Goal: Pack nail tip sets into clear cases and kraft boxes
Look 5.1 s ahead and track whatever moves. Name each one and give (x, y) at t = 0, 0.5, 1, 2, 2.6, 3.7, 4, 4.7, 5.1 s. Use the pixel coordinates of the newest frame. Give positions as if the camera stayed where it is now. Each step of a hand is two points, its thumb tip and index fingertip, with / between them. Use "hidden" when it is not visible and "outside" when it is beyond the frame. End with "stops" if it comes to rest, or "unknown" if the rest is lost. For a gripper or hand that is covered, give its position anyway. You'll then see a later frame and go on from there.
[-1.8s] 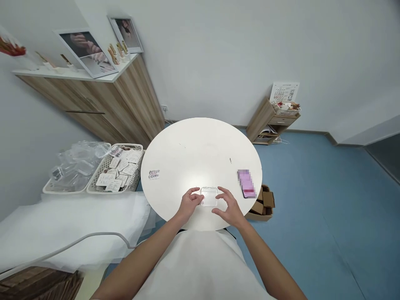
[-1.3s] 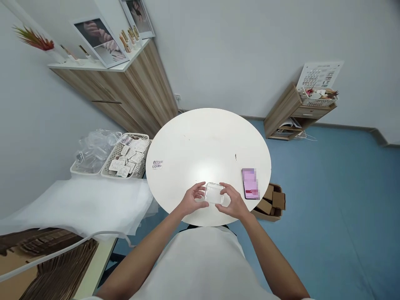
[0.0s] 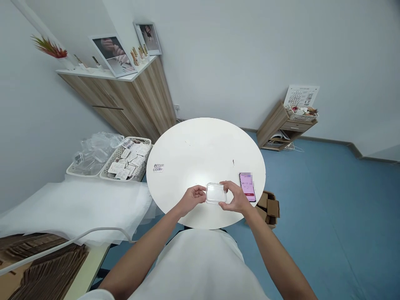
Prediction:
clear plastic hinged case: (216, 194) (211, 197) (210, 200) (208, 187) (208, 184) (208, 180) stops
left hand: (207, 197)/(209, 190) (203, 203)/(203, 199) (202, 205)/(203, 202) (202, 191)/(202, 188) (201, 194)/(200, 187) (190, 207)/(191, 200) (177, 207)/(178, 201) (153, 175)/(152, 166) (155, 174)/(157, 164)
right hand: (222, 204)/(224, 194) (224, 181)/(218, 187) (223, 188)/(221, 183) (214, 193)/(213, 187) (212, 197)/(215, 187) (205, 212)/(208, 202) (196, 208)/(194, 203) (168, 182)/(169, 175) (164, 174)/(167, 165)

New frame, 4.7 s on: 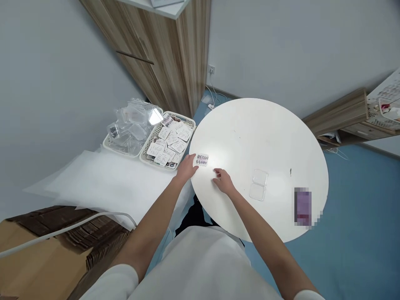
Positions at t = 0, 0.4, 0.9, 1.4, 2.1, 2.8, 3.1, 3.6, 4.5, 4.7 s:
clear plastic hinged case: (258, 187) (258, 187) (258, 187) (258, 187) (258, 187) (258, 187) (258, 187) (259, 187) (264, 212) (263, 217)
card of purple nail tips: (202, 159) (204, 160) (204, 161) (223, 177) (261, 199) (256, 189) (256, 189) (256, 189) (260, 213) (259, 219)
left hand: (198, 167)/(196, 155) (199, 165)/(200, 152) (199, 167)/(201, 154) (217, 185)/(220, 168) (258, 208)/(262, 191) (251, 198)/(257, 183) (252, 197)/(256, 182) (251, 193)/(248, 183) (256, 218)/(252, 209) (255, 224)/(251, 214)
right hand: (215, 180)/(215, 170) (208, 167)/(210, 155) (208, 168)/(210, 156) (227, 186)/(232, 169) (266, 210)/(273, 194) (261, 200)/(263, 185) (260, 199)/(263, 184) (266, 199)/(268, 188) (271, 220)/(269, 210) (269, 219)/(266, 217)

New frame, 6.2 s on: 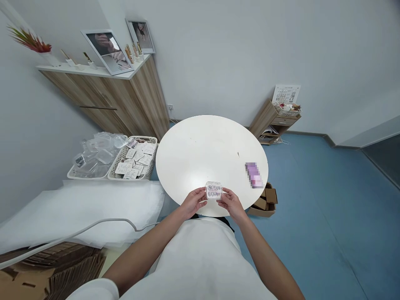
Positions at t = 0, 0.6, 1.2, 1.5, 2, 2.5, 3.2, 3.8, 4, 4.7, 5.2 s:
clear plastic hinged case: (214, 191) (215, 190) (213, 188) (212, 188) (208, 189) (199, 181) (170, 169) (168, 165) stops
card of purple nail tips: (214, 192) (215, 190) (213, 189) (212, 189) (208, 190) (199, 182) (170, 170) (168, 166) stops
left hand: (206, 191)/(208, 189) (210, 195)/(210, 191) (207, 192)/(208, 198) (205, 191)/(204, 182) (204, 191)/(203, 184) (199, 189)/(192, 177) (167, 176)/(162, 168) (164, 174)/(161, 164) (164, 175)/(160, 165) (157, 219)/(155, 212) (131, 230)/(123, 222)
right hand: (223, 195)/(222, 189) (223, 194)/(223, 203) (220, 192)/(222, 200) (219, 193)/(220, 201) (214, 202)/(213, 189) (204, 188)/(202, 180) (173, 175)/(172, 166) (169, 173)/(171, 163) (171, 175)/(173, 164) (175, 197)/(172, 189) (139, 215)/(137, 209)

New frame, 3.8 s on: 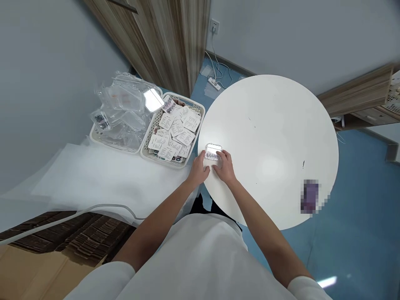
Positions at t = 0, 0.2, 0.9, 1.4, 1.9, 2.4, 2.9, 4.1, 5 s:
white foam wrap sheet: (106, 179) (106, 179) (106, 179) (106, 179) (126, 187) (117, 191) (120, 198) (262, 183) (264, 182)
left hand: (208, 167)/(205, 151) (208, 169)/(204, 153) (197, 221)/(194, 209) (170, 219)/(160, 207) (164, 213)/(149, 201) (159, 211)/(147, 202) (158, 214)/(147, 208) (245, 190)/(239, 179) (251, 201)/(253, 187)
right hand: (214, 166)/(217, 152) (216, 170)/(221, 155) (220, 205)/(217, 192) (178, 207)/(174, 198) (156, 196)/(155, 185) (144, 198)/(142, 195) (171, 196)/(158, 191) (280, 208)/(279, 198) (273, 201)/(272, 190)

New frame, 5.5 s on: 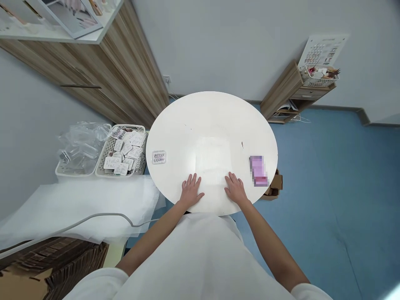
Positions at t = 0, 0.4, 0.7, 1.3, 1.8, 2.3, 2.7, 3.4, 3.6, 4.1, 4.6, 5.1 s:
clear plastic hinged case: (159, 157) (159, 157) (159, 157) (160, 158) (172, 160) (214, 178) (213, 183) (215, 185) (215, 185) (215, 185) (215, 185) (215, 190)
card of purple nail tips: (159, 157) (159, 157) (159, 157) (160, 159) (172, 161) (214, 179) (213, 184) (215, 186) (215, 186) (215, 186) (215, 186) (215, 190)
left hand: (202, 193)/(201, 179) (196, 190)/(193, 176) (159, 171)/(151, 163) (153, 169)/(151, 159) (162, 171)/(162, 161) (204, 190)/(208, 178) (207, 196)/(208, 184) (206, 208)/(208, 201) (209, 210)/(210, 201) (202, 209)/(207, 208) (200, 197)/(200, 200) (207, 207)/(215, 200)
right hand: (227, 188)/(225, 178) (222, 185)/(221, 175) (184, 172)/(183, 163) (160, 166)/(163, 157) (174, 170)/(175, 160) (224, 188)/(221, 180) (226, 194)/(221, 185) (222, 203)/(219, 203) (223, 202)/(219, 203) (222, 216)/(222, 210) (227, 198)/(227, 201) (225, 195)/(226, 197)

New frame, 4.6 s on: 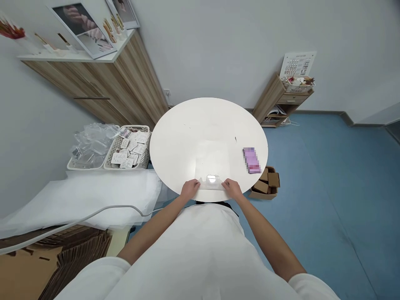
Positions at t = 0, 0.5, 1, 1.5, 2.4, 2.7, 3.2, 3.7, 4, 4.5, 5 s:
clear plastic hinged case: (213, 181) (213, 181) (212, 181) (211, 189) (212, 181) (212, 181) (212, 188) (213, 174) (215, 174) (213, 175) (208, 176)
left hand: (199, 184)/(199, 188) (205, 191)/(212, 185) (207, 191)/(211, 186) (205, 193)/(209, 189) (197, 178)/(197, 175) (205, 186)/(210, 174) (207, 190)/(210, 184) (197, 173)/(197, 172) (199, 178)/(202, 169) (209, 192)/(213, 179) (209, 193)/(211, 178)
right hand: (223, 183)/(224, 187) (222, 182)/(223, 185) (215, 192)/(213, 184) (215, 193)/(213, 187) (223, 175)/(221, 173) (217, 185)/(216, 178) (216, 192)/(215, 185) (221, 172)/(223, 169) (227, 177)/(236, 171) (222, 177)/(227, 174) (216, 174)/(214, 175)

